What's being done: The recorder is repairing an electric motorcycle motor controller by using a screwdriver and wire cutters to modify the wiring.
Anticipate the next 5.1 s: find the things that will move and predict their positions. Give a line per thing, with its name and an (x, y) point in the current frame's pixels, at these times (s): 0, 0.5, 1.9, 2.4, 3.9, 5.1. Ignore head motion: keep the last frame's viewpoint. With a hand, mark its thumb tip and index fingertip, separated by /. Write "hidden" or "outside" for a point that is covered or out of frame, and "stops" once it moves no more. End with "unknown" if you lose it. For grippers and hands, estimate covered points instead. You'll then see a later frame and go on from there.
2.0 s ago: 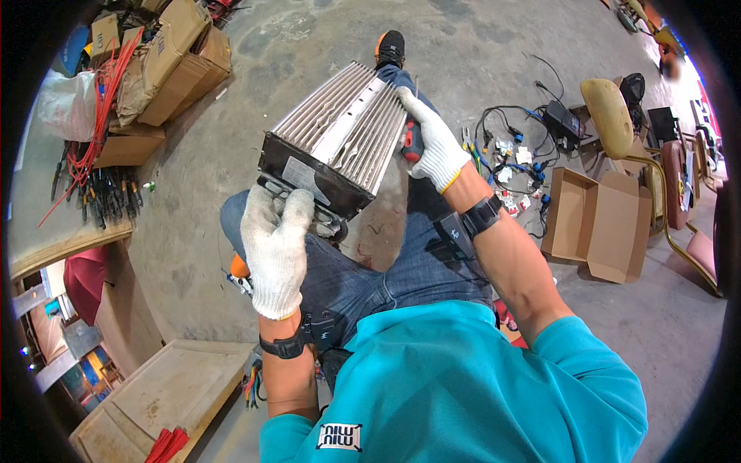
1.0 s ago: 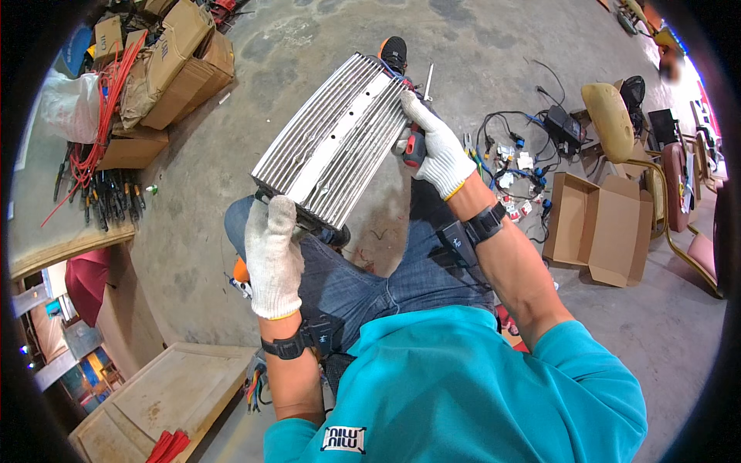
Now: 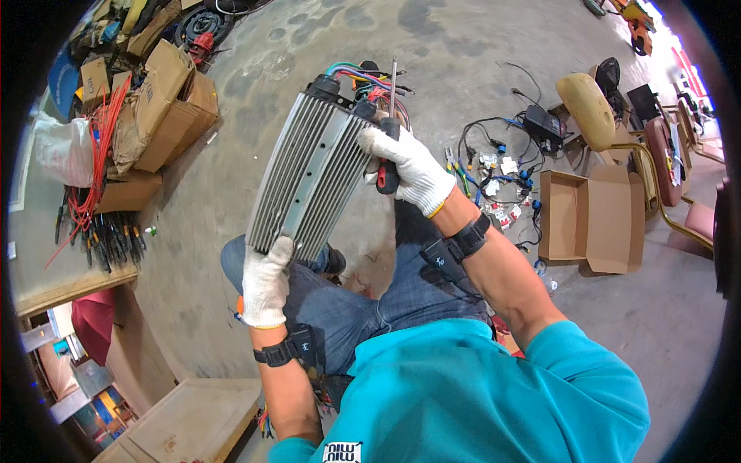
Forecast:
finned aluminium motor controller with coloured wires: (311, 170) (316, 183) (360, 149) (313, 105) (223, 351) (241, 342)
screwdriver with red and black handle: (389, 139) (389, 128) (423, 95) (421, 25) (205, 321) (256, 173)
left hand: (287, 237)/(276, 217) (270, 241)/(278, 214) (338, 214)/(317, 198) (296, 198)/(274, 162) (152, 321)/(161, 304) (193, 353)/(197, 343)
right hand: (365, 137)/(362, 124) (356, 137)/(356, 118) (405, 66)/(385, 74) outside (230, 354)/(191, 320) (249, 210)/(247, 187)

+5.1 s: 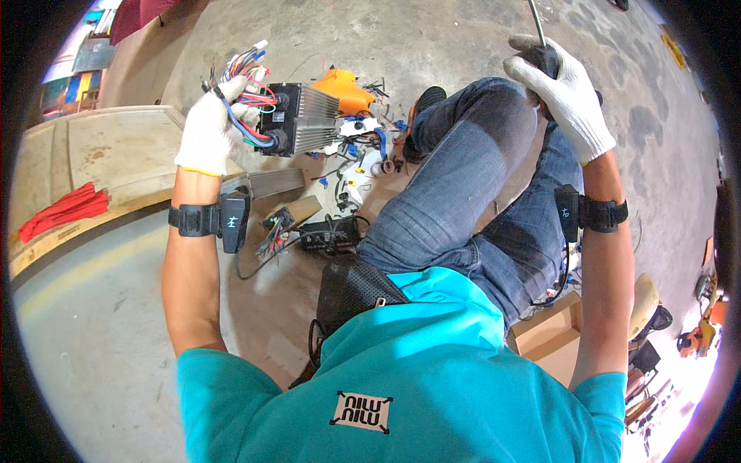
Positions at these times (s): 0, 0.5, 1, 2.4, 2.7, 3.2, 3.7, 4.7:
finned aluminium motor controller with coloured wires: (298, 119) (304, 146) (295, 155) (306, 163) (309, 152) outside (561, 72) (606, 81)
screwdriver with red and black handle: (546, 58) (565, 70) (565, 77) (560, 85) (548, 80) (475, 77) (540, 45) hidden
left hand: (240, 77)/(253, 74) (242, 113)/(249, 108) (240, 125)/(244, 123) (275, 152)/(277, 142) (271, 128)/(273, 118) unknown
right hand: (510, 61)/(512, 45) (536, 70)/(537, 56) (537, 75)/(538, 61) (531, 81)/(534, 67) (514, 65)/(511, 61) (471, 35)/(441, 50) (573, 83)/(527, 74) (574, 116)/(540, 91)

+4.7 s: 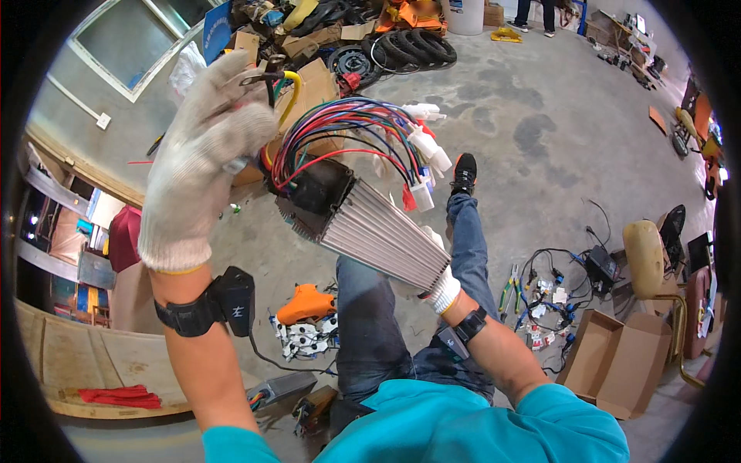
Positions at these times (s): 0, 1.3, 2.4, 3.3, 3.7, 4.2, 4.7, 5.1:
finned aluminium motor controller with coloured wires: (365, 228) (406, 226) (403, 237) (405, 245) (405, 247) (409, 253) (418, 264) (415, 273)
screwdriver with red and black handle: hidden hidden (464, 226) (470, 214) (459, 198) (464, 213) (465, 243) (454, 243)
left hand: (248, 102)/(253, 62) (428, 242)/(343, 155) (411, 243)/(368, 184) (415, 273)/(374, 187) (407, 271)/(386, 186) (411, 280)/(405, 180) (414, 292)/(421, 204) (415, 296)/(410, 211)
right hand: (424, 229)/(392, 237) (436, 241)/(419, 246) (449, 240)/(445, 212) (450, 230)/(449, 196) (441, 220)/(440, 184) (442, 239)/(447, 194) (442, 262)/(453, 221) (437, 265)/(446, 230)

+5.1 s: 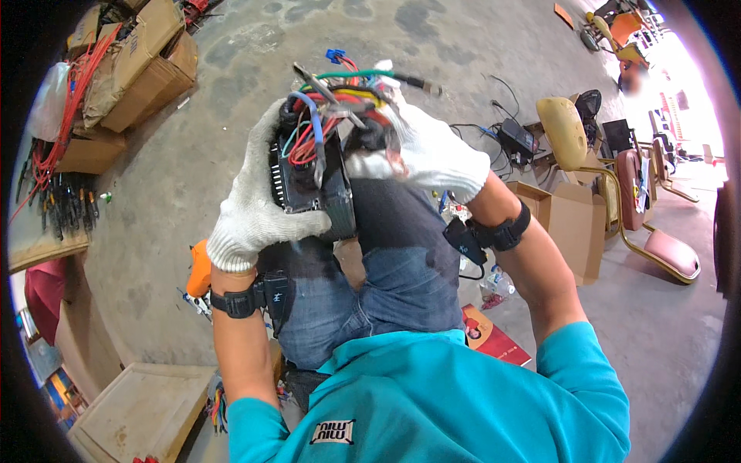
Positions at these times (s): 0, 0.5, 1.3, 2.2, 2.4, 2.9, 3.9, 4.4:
finned aluminium motor controller with coloured wires: (317, 188) (320, 181) (320, 188) (321, 185) (322, 184) (326, 182) (341, 184) (333, 183)
screwdriver with red and black handle: (362, 131) (366, 117) (339, 113) (344, 111) (344, 110) (342, 111) (353, 115) (354, 120)
left hand: (330, 222)/(287, 105) (343, 217)/(279, 106) (330, 197)/(273, 117) (315, 188)/(273, 121) (319, 190)/(269, 123) (316, 195)/(247, 137) (305, 193)/(318, 172) (333, 213)/(334, 174)
right hand: (347, 167)/(345, 117) (350, 162)/(333, 110) (333, 156)/(305, 94) (340, 152)/(310, 96) (339, 151)/(312, 100) (333, 155)/(312, 105) (352, 174)/(337, 117) (347, 152)/(315, 104)

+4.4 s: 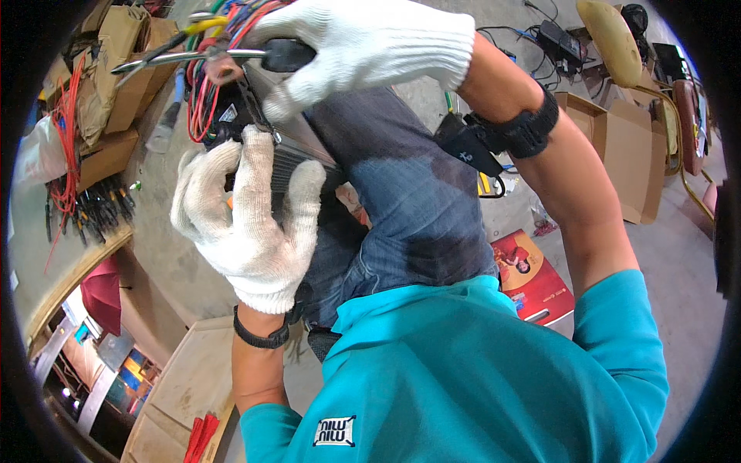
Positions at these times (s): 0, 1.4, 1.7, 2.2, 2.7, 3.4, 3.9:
finned aluminium motor controller with coloured wires: (278, 141) (257, 111) (248, 113) (248, 112) (248, 108) (237, 114) (244, 115)
screwdriver with red and black handle: (281, 56) hidden hidden hidden hidden hidden outside
left hand: (299, 170)/(270, 132) (308, 146)/(275, 113) (307, 147)/(268, 118) (307, 142)/(272, 114) (302, 143)/(270, 112) (291, 145)/(257, 114) (297, 146)/(265, 115)

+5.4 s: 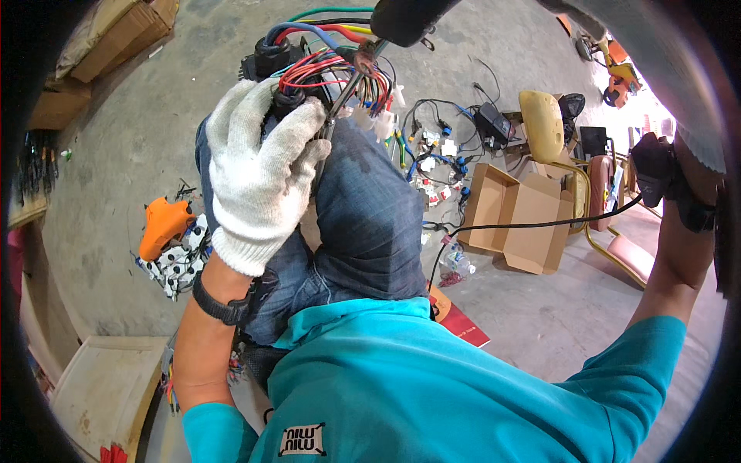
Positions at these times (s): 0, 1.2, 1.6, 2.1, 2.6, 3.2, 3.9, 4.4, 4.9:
finned aluminium motor controller with coloured wires: (289, 96) (301, 90) (300, 101) (310, 97) (301, 98) (283, 100) (299, 115) (297, 119) (299, 80)
screwdriver with red and black handle: (395, 23) (373, 17) (348, 25) (351, 27) (369, 26) outside (378, 30) (437, 44) (495, 7)
left hand: (318, 137)/(327, 95) (326, 132)/(340, 97) (328, 138)/(337, 99) (337, 138)/(348, 98) (323, 144)/(334, 107) (311, 153)/(310, 116) (319, 170)/(246, 109) (325, 173)/(250, 100) (350, 144)/(233, 58)

